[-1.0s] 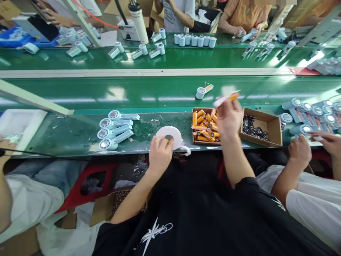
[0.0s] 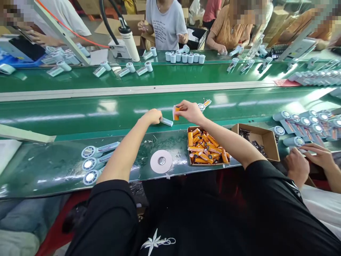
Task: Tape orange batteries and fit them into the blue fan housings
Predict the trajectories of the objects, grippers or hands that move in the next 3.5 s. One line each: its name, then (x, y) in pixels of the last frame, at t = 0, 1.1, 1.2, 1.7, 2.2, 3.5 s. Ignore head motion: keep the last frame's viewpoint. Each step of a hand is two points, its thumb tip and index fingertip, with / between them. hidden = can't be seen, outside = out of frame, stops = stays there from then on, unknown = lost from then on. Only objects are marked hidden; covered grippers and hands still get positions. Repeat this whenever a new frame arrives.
white tape roll: (161, 161) (163, 161) (160, 163) (151, 162) (164, 164) (170, 168)
orange battery: (177, 112) (181, 133) stops
right hand: (175, 114)/(177, 108) (199, 141)/(193, 136) (208, 157)/(202, 152) (181, 194)/(182, 190) (193, 143)/(192, 138) (189, 177)/(190, 168)

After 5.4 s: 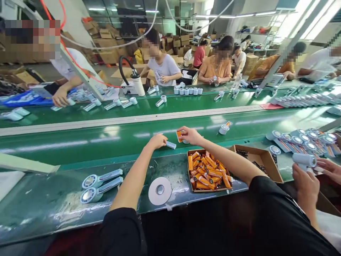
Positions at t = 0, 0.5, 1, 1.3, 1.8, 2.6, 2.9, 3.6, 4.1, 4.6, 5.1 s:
white tape roll: (160, 191) (160, 191) (160, 191) (152, 196) (152, 202) (171, 203) (171, 208) (173, 202) (176, 201) (176, 198) (172, 198)
blue fan housing: (166, 144) (163, 143) (174, 150) stops
orange battery: (180, 136) (169, 142) (181, 151) stops
orange battery: hidden hidden hidden hidden hidden (191, 192) (193, 205) (188, 194) (191, 198) (190, 199) (195, 193)
left hand: (169, 144)/(167, 143) (170, 139)/(168, 140) (167, 172)/(167, 165) (156, 213)/(155, 202) (159, 214)/(158, 202) (174, 221)/(176, 206) (168, 225)/(178, 210) (171, 217)/(179, 205) (172, 216)/(182, 205) (170, 208)/(178, 203) (179, 209)/(179, 200)
right hand: (179, 139)/(177, 132) (172, 145)/(170, 143) (191, 154)/(185, 150) (199, 196)/(194, 186) (192, 249)/(195, 244) (193, 181)/(187, 169) (190, 198)/(184, 189) (188, 186)/(183, 177) (188, 187)/(182, 182) (187, 189)/(182, 182) (192, 191)/(198, 176)

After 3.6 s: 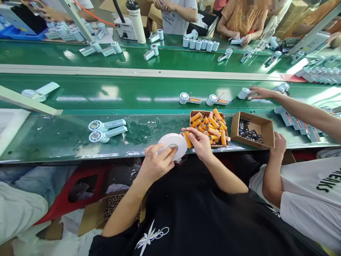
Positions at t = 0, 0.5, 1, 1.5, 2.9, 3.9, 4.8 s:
white tape roll: (173, 146) (175, 147) (175, 145) (171, 143) (162, 142) stops
blue fan housing: (104, 125) (104, 125) (104, 125) (104, 125) (166, 103) (170, 100) (176, 99)
orange battery: (188, 139) (189, 143) (188, 146) (195, 137) (178, 95) (175, 100) (183, 101)
left hand: (169, 157)/(177, 149) (170, 157)/(180, 151) (169, 152)/(176, 150) (176, 153)/(178, 145) (166, 102)/(166, 103) (174, 97)/(172, 96) (176, 99)/(176, 96)
right hand: (188, 135)/(183, 129) (187, 138)/(182, 134) (186, 140)/(181, 135) (192, 139)/(198, 130) (176, 94)/(175, 89) (177, 103)/(177, 104) (183, 101)/(181, 101)

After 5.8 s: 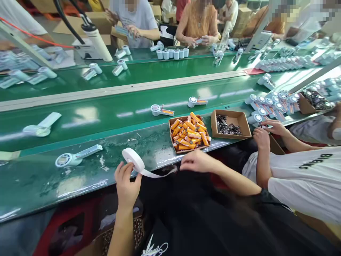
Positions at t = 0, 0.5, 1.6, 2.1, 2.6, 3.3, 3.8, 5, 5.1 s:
white tape roll: (133, 161) (156, 154) (169, 157) (165, 163) (150, 158) stops
blue fan housing: (76, 157) (76, 157) (76, 157) (76, 157) (79, 154) (149, 117) hidden (169, 108) (169, 108)
orange battery: hidden (217, 131) (185, 151) (233, 115) (217, 140) (152, 109) hidden (176, 109) (176, 109)
left hand: (140, 170)/(136, 163) (156, 165)/(159, 159) (165, 168)/(174, 160) (169, 175)/(169, 165) (85, 158)/(84, 151) (150, 118)/(150, 118) (153, 111)/(151, 112) (143, 162)/(145, 146) (146, 169)/(150, 159)
right hand: (183, 166)/(185, 166) (211, 134)/(214, 125) (182, 154)/(183, 152) (227, 120)/(226, 114) (218, 141)/(225, 140) (154, 113)/(150, 108) (154, 121)/(153, 118) (175, 154)/(166, 155) (173, 160)/(166, 160)

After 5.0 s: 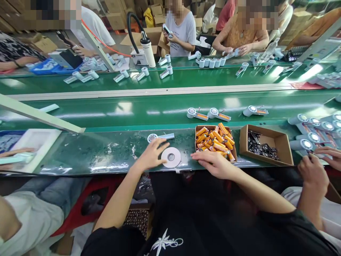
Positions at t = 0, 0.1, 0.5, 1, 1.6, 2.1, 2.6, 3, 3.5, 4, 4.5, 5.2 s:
white tape roll: (171, 157) (171, 156) (170, 157) (171, 156) (180, 158) (182, 162) (182, 159) (183, 160) (182, 155) (170, 156) stops
blue fan housing: (159, 138) (159, 138) (159, 138) (159, 138) (159, 138) (159, 138) (159, 138) (159, 138) (159, 138) (159, 138) (160, 135) (176, 117)
orange battery: hidden hidden hidden hidden (214, 153) (202, 163) (199, 157) (198, 162) (206, 152) (233, 140) (236, 147) (196, 108)
left hand: (165, 159)/(169, 145) (166, 166)/(171, 158) (167, 167)/(171, 160) (175, 167)/(173, 158) (174, 168)/(185, 162) (175, 170)/(186, 166) (178, 167)/(187, 162) (177, 167)/(189, 164) (188, 166)/(189, 156) (168, 155)/(169, 148) (161, 138)/(163, 136) (178, 118)/(177, 117)
right hand: (200, 161)/(190, 160) (196, 167)/(189, 164) (183, 182)/(181, 181) (216, 146)/(214, 143) (209, 157)/(211, 151) (201, 164)/(200, 165) (199, 157)/(196, 150) (197, 164)/(196, 160) (201, 154)/(205, 148) (230, 142)/(240, 132) (236, 150)/(243, 139) (194, 109)/(193, 102)

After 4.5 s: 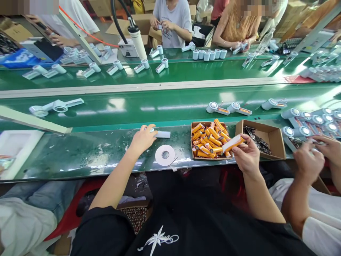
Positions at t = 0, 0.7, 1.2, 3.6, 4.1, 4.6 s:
blue fan housing: (156, 134) (173, 114) (174, 114) (197, 121) stops
orange battery: (233, 144) (192, 105) (178, 112) (204, 124) stops
left hand: (157, 137)/(159, 135) (175, 115)/(174, 114) (177, 110)/(175, 109) unknown
right hand: (234, 148)/(241, 136) (191, 106)/(190, 99) (181, 116)/(177, 112) (194, 189)/(195, 190) (195, 174)/(196, 175) (197, 173)/(196, 173)

